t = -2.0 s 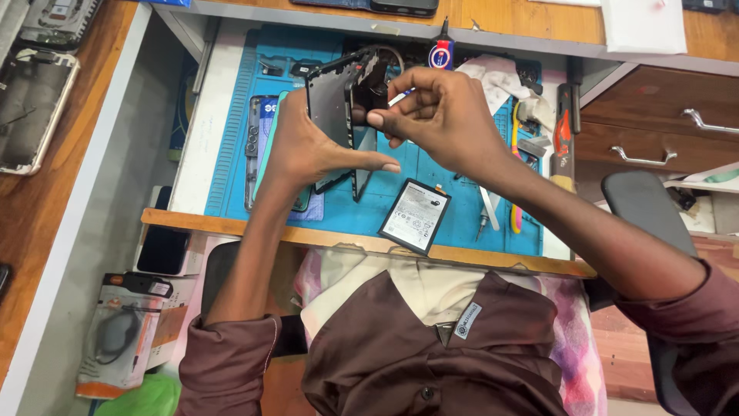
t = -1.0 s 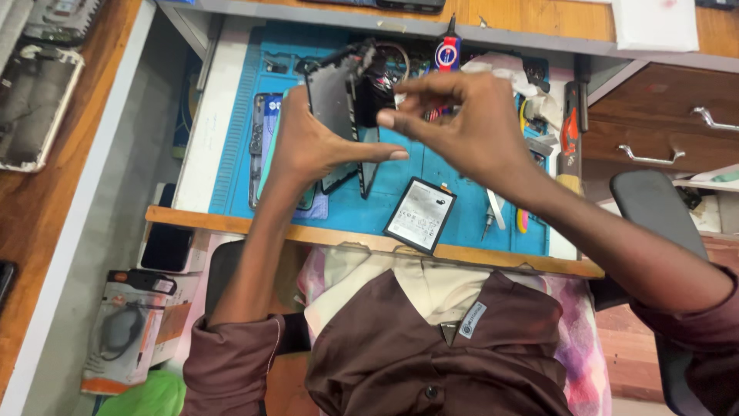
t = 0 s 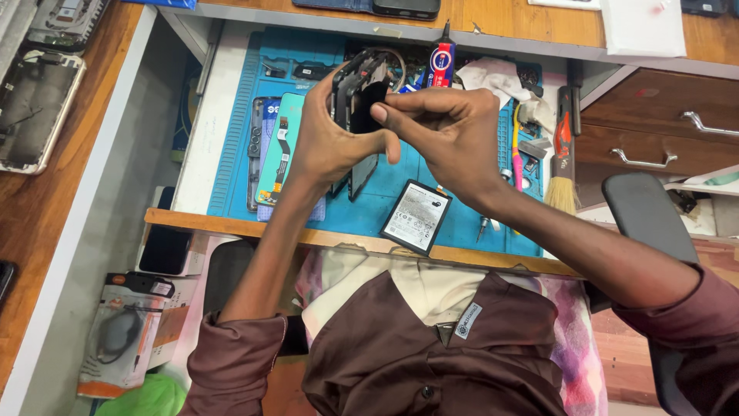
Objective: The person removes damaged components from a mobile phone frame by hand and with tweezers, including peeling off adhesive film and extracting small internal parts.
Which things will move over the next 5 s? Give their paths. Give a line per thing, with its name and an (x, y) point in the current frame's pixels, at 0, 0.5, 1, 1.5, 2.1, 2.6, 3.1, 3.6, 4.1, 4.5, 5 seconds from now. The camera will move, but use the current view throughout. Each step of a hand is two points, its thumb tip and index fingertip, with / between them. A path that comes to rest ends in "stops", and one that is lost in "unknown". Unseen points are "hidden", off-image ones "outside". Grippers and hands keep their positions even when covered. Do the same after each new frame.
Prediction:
black adhesive film: (368, 105) (368, 108) (360, 110) (373, 105) (372, 112) (370, 115) (370, 117) (366, 126) (369, 120) (358, 126) (356, 140)
black-edged silver phone frame: (341, 118) (341, 119) (329, 113) (333, 118) (339, 119) (339, 114) (334, 119) (337, 115) (332, 116) (331, 117) (324, 114)
left hand: (402, 135)/(384, 82) (395, 144)/(385, 95) (392, 138)/(373, 74) (395, 165)/(361, 79) (379, 166)/(372, 91) (374, 160)/(361, 89) (389, 157)/(373, 96) (381, 161)/(371, 93) (382, 159)/(368, 90) (374, 163)/(370, 92) (367, 165)/(371, 91)
right hand: (383, 114)/(382, 102) (384, 123)/(383, 112) (383, 137)/(382, 115) (379, 132)/(391, 100) (375, 139)/(380, 131) (375, 144)/(380, 138) (382, 110)/(385, 92) (380, 120)/(382, 105) (381, 119)/(379, 99) (372, 137)/(373, 129) (374, 154)/(375, 143)

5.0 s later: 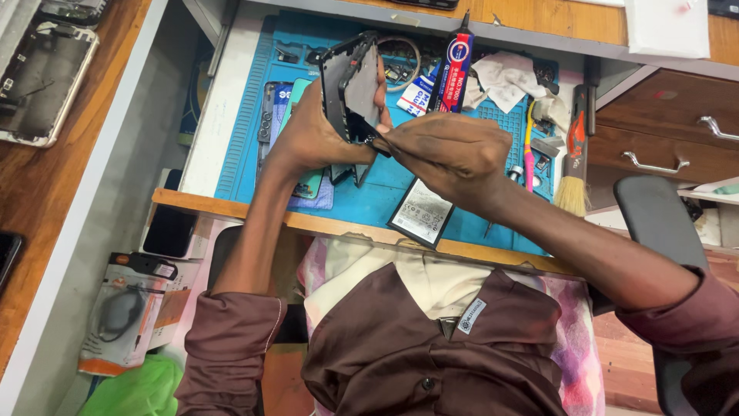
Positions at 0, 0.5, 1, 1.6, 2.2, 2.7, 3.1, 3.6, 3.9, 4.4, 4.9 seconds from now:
black adhesive film: (366, 132) (369, 138) (362, 154) (384, 202) (367, 173) (387, 182) (407, 167) (433, 159) (435, 224) (426, 229) (425, 231)
worn silver phone frame: (364, 113) (366, 116) (361, 128) (284, 93) (340, 118) (371, 120) stops
black-edged silver phone frame: (335, 104) (335, 107) (319, 88) (200, 40) (302, 96) (284, 105) (284, 120) (346, 189) (402, 229) (403, 234) (410, 236)
left hand: (376, 158)/(383, 82) (371, 181)/(388, 95) (371, 180)/(389, 104) (233, 119)/(317, 46) (301, 90)/(297, 45) (219, 53)/(295, 53) (185, 54)/(277, 25) (274, 123)/(339, 102) (331, 171)/(424, 147) (372, 189)/(428, 165) (373, 191)/(430, 176)
right hand: (384, 146)/(386, 135) (396, 149)/(390, 138) (402, 165)/(390, 157) (433, 196)/(427, 201) (385, 165)/(386, 169) (394, 172)/(397, 173) (413, 163)/(423, 165) (447, 151)/(472, 160) (460, 215)/(469, 216) (448, 220)/(458, 225) (444, 222)/(453, 227)

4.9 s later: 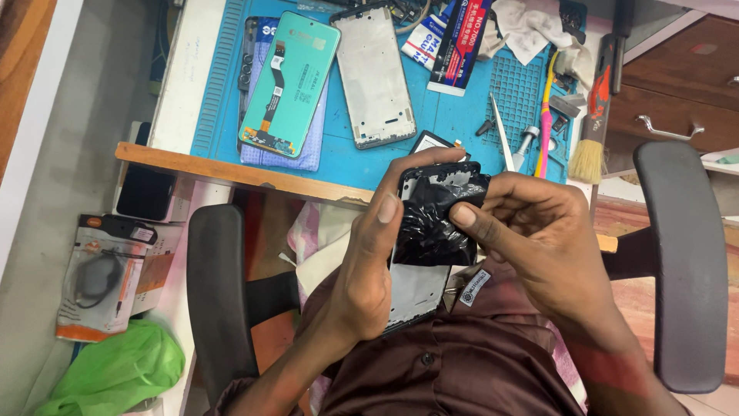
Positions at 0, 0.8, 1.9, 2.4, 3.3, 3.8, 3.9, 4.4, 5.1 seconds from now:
left hand: (382, 192)/(451, 164) (371, 180)/(455, 161) (405, 197)/(446, 163) (404, 199)/(449, 163) (403, 201)/(448, 164) (417, 199)/(449, 166) (426, 204)/(452, 171) stops
right hand: (459, 215)/(470, 221) (456, 207)/(469, 222) (467, 203)/(478, 186) (466, 200)/(480, 184) (464, 197)/(479, 182) (470, 197)/(489, 159) (467, 191)/(474, 159) (464, 180)/(456, 155) (459, 184)/(448, 175)

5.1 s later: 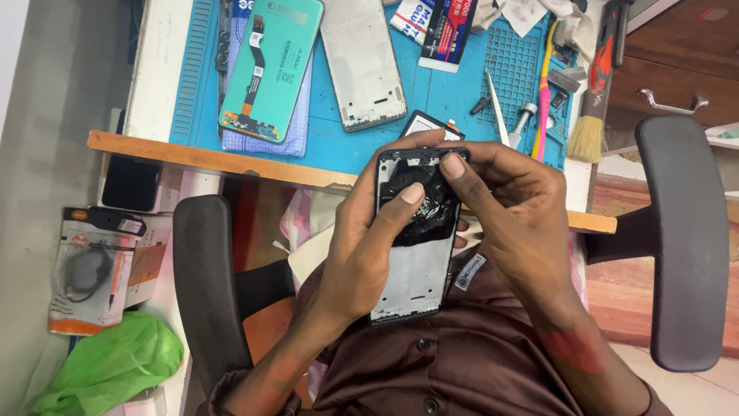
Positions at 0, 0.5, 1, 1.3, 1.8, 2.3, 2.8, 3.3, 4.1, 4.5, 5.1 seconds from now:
black adhesive film: (423, 206) (418, 204) (419, 204) (422, 205) (415, 205) (414, 210) (417, 214) (412, 206) (398, 206) (410, 213) (407, 215)
black-edged silver phone frame: (416, 236) (412, 235) (413, 234) (414, 235) (407, 236) (408, 243) (409, 246) (409, 238) (396, 243) (408, 248) (404, 250)
left hand: (414, 187)/(433, 141) (408, 187)/(430, 139) (409, 187)/(429, 139) (413, 187)/(434, 138) (406, 176)/(424, 136) (376, 173)/(419, 129) (363, 171)/(430, 143) (355, 167)/(421, 131) (341, 155)/(411, 128) (342, 158)/(429, 136) (334, 161)/(425, 135)
right hand: (452, 166)/(441, 156) (458, 168)/(446, 147) (461, 164)/(446, 147) (456, 163)/(446, 149) (443, 189)/(435, 141) (430, 196)/(434, 151) (438, 194)/(434, 155) (444, 203)/(438, 143) (425, 233)/(421, 139) (436, 186)/(432, 157) (424, 197)/(427, 150)

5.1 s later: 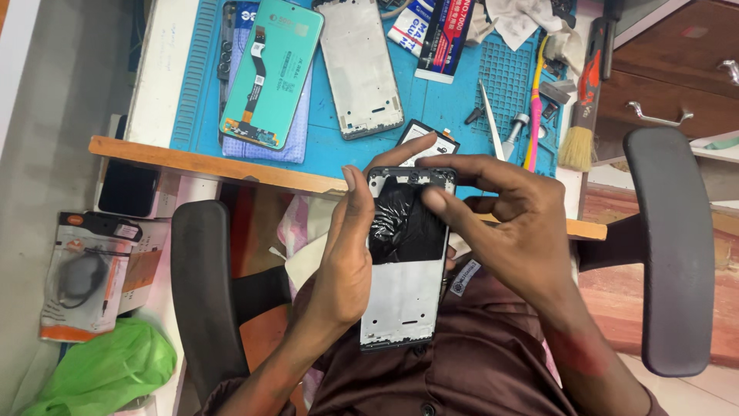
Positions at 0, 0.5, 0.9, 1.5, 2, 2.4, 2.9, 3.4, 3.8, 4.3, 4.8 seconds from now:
black adhesive film: (408, 222) (403, 225) (407, 225) (439, 199) (424, 203) (419, 211) (419, 208) (435, 200) (453, 208) (428, 231) (415, 226)
black-edged silver phone frame: (405, 257) (400, 261) (407, 260) (434, 222) (420, 223) (416, 232) (417, 232) (434, 230) (460, 236) (447, 240) (440, 236)
left hand: (339, 169)/(427, 144) (328, 173)/(421, 147) (321, 177)/(417, 139) (415, 193)/(400, 154) (387, 181)/(385, 170) (403, 186)/(377, 156) (397, 190)/(380, 156) (401, 189)/(365, 131) (410, 198)/(417, 160) (440, 304)/(430, 160) (437, 290)/(408, 146)
right hand: (425, 205)/(428, 159) (393, 223)/(428, 163) (417, 236)/(429, 171) (457, 202)/(477, 152) (432, 206)/(457, 156) (436, 205)/(453, 154) (432, 205)/(449, 154) (456, 184)/(453, 139) (468, 177)/(464, 136) (461, 203)/(448, 191) (442, 225)/(454, 180)

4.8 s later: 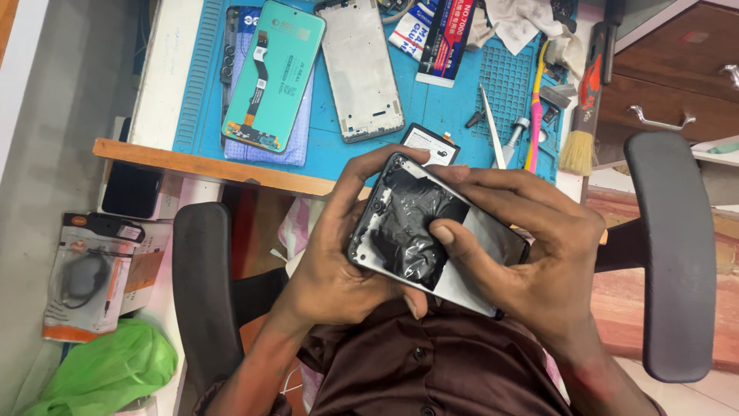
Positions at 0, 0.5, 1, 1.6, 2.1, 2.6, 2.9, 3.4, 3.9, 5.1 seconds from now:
black adhesive film: (413, 226) (420, 232) (416, 221) (417, 220) (430, 229) (420, 228) (426, 232) (418, 219) (426, 225) (442, 233)
black-edged silver phone frame: (439, 237) (443, 241) (439, 231) (436, 231) (440, 236) (438, 234) (442, 239) (436, 228) (441, 234) (447, 251)
left hand: (435, 291)/(406, 148) (440, 298)/(416, 158) (432, 273)/(401, 144) (432, 274)/(408, 147) (443, 294)/(418, 154) (437, 269)/(419, 151) (446, 283)/(427, 158) (433, 286)/(415, 154) (439, 278)/(426, 160) (422, 293)/(444, 187)
right hand: (440, 226)/(453, 181) (457, 211)/(459, 181) (420, 264)/(458, 177) (434, 262)/(452, 178) (463, 223)/(464, 189) (425, 249)/(462, 181) (462, 229)/(471, 183) (410, 254)/(457, 184) (416, 236)/(451, 176) (403, 261)/(409, 194)

